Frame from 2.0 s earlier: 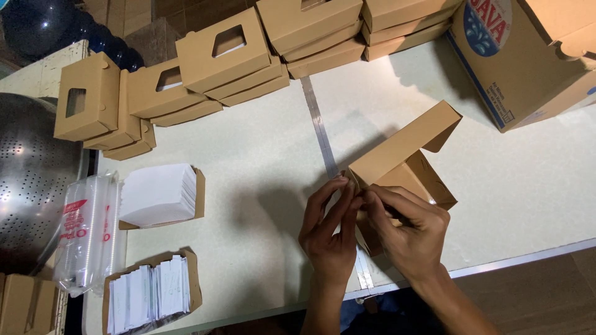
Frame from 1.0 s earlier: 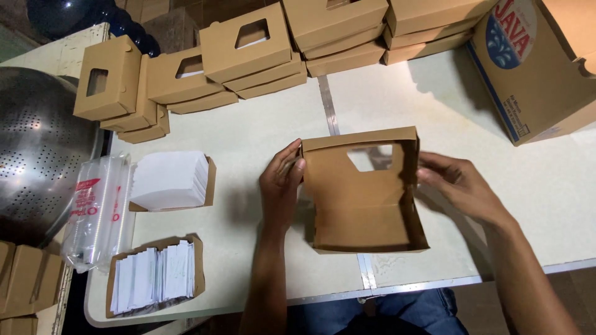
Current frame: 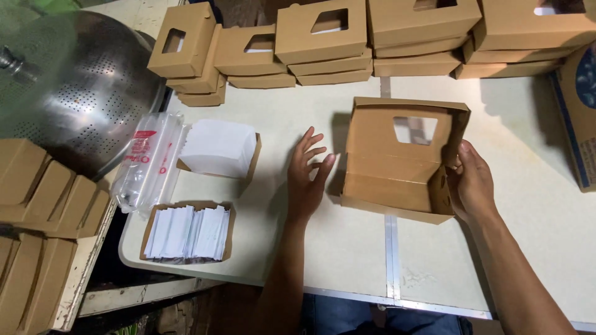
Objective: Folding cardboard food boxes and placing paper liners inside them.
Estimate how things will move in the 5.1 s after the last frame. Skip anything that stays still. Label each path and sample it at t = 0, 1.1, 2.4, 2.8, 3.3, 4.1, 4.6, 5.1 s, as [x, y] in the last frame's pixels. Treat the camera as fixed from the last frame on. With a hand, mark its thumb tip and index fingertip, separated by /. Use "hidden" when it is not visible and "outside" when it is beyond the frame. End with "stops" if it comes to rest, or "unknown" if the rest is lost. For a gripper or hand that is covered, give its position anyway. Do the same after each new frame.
brown cardboard food box with window: [402, 163] [388, 178] [388, 180] [393, 181] [382, 171] [380, 180] [394, 183] [395, 181]
white paper liner sheet: hidden [216, 145] [210, 159] [225, 151] [399, 204] [384, 206] [379, 208] [379, 208]
left hand: [330, 157]/[313, 130] [203, 163]/[199, 162] [186, 161]/[185, 144] [204, 155]/[204, 129] [365, 197]/[376, 189] [372, 225]/[374, 209] [314, 212]/[308, 215] [200, 254]/[189, 252]
right hand: [460, 143]/[459, 165] [438, 160]/[427, 153] [438, 160]/[437, 174] [446, 162]/[441, 169] [443, 164]/[428, 158] [441, 169]/[426, 159] [442, 165]/[437, 172] [441, 166]/[429, 147]

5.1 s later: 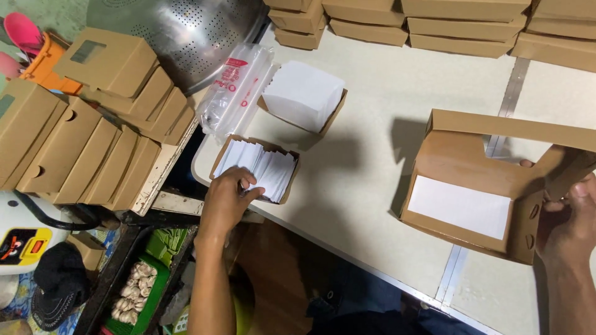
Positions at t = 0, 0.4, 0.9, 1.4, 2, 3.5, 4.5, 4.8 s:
brown cardboard food box with window: [494, 184] [490, 184] [475, 176] [472, 176] [469, 176] [467, 175] [483, 215] [484, 217]
white paper liner sheet: [459, 207] [459, 207] [459, 207] [459, 207] [459, 207] [467, 218] [484, 209] [485, 207]
narrow white paper strip: hidden [276, 164] [421, 196] [470, 224] [467, 188] [471, 193] hidden hidden
left hand: [262, 190]/[254, 185] [265, 178]/[259, 182] [386, 197]/[385, 193] [444, 217]/[446, 216] [434, 181]/[436, 180] [458, 212]/[469, 202] [396, 202]/[432, 195] [416, 254]/[440, 190]
right hand: [573, 185]/[560, 158] [574, 184]/[564, 192] [570, 184]/[554, 172] [567, 185]/[546, 170] [560, 187]/[539, 172] [560, 188]/[539, 169] [547, 257]/[561, 211] [558, 273]/[576, 232]

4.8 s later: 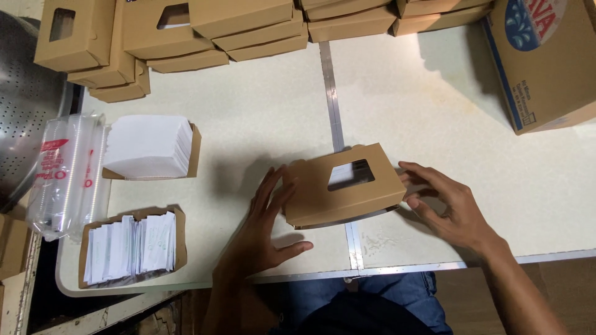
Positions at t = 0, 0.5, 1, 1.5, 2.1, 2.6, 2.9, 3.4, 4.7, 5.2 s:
brown cardboard food box with window: [343, 186] [340, 180] [343, 162] [346, 149] [345, 147] [341, 141] [341, 143] [342, 142] [349, 138] [351, 132]
left hand: [311, 246]/[297, 183] [317, 227]/[296, 165] [304, 184]/[297, 156] [289, 172]/[298, 155] [284, 168]/[302, 153] [283, 164]/[304, 159] [279, 165]/[301, 158] [282, 169]/[297, 152] [336, 178]/[315, 132] [341, 157]/[324, 117]
right hand: [409, 201]/[403, 164] [391, 208]/[395, 190] [363, 212]/[371, 202] [313, 197]/[320, 185] [313, 197]/[318, 186] [313, 195]/[309, 189] [314, 194]/[309, 188] [315, 191]/[311, 186] [379, 150]/[380, 127] [361, 156]/[360, 144]

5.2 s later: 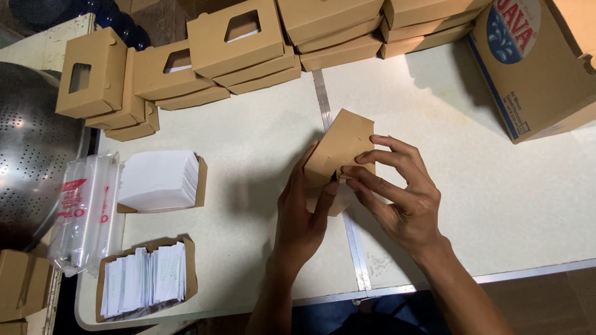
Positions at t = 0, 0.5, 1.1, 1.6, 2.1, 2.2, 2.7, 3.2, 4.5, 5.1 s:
brown cardboard food box with window: [340, 158] [337, 159] [335, 159] [335, 158] [331, 171] [331, 169] [337, 163] [332, 156] stops
left hand: [332, 182]/[314, 145] [325, 180]/[303, 139] [329, 185]/[313, 144] [332, 188]/[308, 130] [331, 181]/[305, 130] [331, 180]/[303, 130] [322, 184]/[312, 140] [335, 212]/[324, 161] [332, 208]/[311, 157] [332, 212]/[306, 157]
right hand: [351, 180]/[349, 169] [345, 191]/[341, 167] [345, 175]/[346, 165] [362, 178]/[383, 130] [325, 234]/[358, 159] [325, 236]/[369, 157] [338, 217]/[366, 155] [340, 205]/[336, 191] [333, 203]/[330, 192] [333, 203]/[327, 189]

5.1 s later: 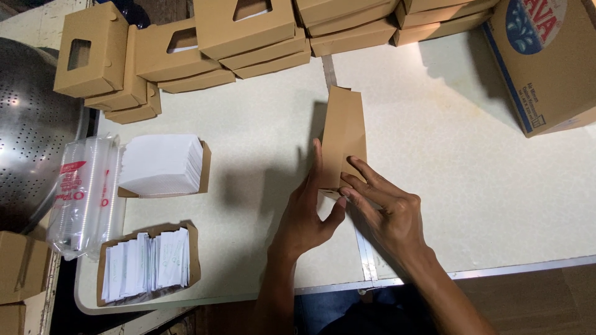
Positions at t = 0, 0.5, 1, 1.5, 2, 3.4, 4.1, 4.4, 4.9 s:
brown cardboard food box with window: [343, 141] [347, 133] [347, 139] [363, 163] [368, 178] [357, 156] [358, 163] [340, 141] outside
white paper liner sheet: hidden hidden hidden hidden hidden [360, 149] [368, 159] [351, 138] outside
left hand: [343, 201]/[319, 144] [338, 190]/[319, 148] [353, 204]/[336, 152] [342, 201]/[314, 163] [334, 200]/[320, 166] [333, 188]/[332, 166] [320, 177]/[302, 166] [291, 152]/[283, 140] [263, 159]/[284, 155]
right hand: [345, 191]/[340, 177] [370, 184]/[371, 154] [357, 199]/[352, 175] [388, 174]/[408, 109] [399, 177]/[401, 141] [400, 183]/[399, 153] [414, 150]/[400, 149] [394, 139]/[390, 128] outside

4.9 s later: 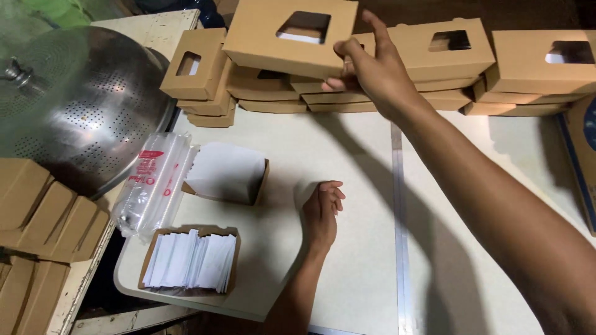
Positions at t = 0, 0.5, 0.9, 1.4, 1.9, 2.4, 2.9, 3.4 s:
brown cardboard food box with window: [291, 35] [255, 45] [250, 49] [250, 52] [251, 50] [251, 50] [257, 48] [262, 58]
left hand: [322, 189]/[342, 190] [321, 184]/[339, 186] [325, 185]/[343, 187] [326, 185]/[343, 188] [329, 187]/[345, 190] [330, 178]/[338, 175] [264, 85]/[279, 0] [267, 90]/[286, 19]
right hand: [342, 48]/[361, 16] [280, 23]/[293, 24] [273, 45]/[296, 53] [275, 47]/[311, 45] [306, 91]/[296, 31] [307, 89]/[298, 38] [307, 88]/[302, 29] [314, 80]/[310, 21]

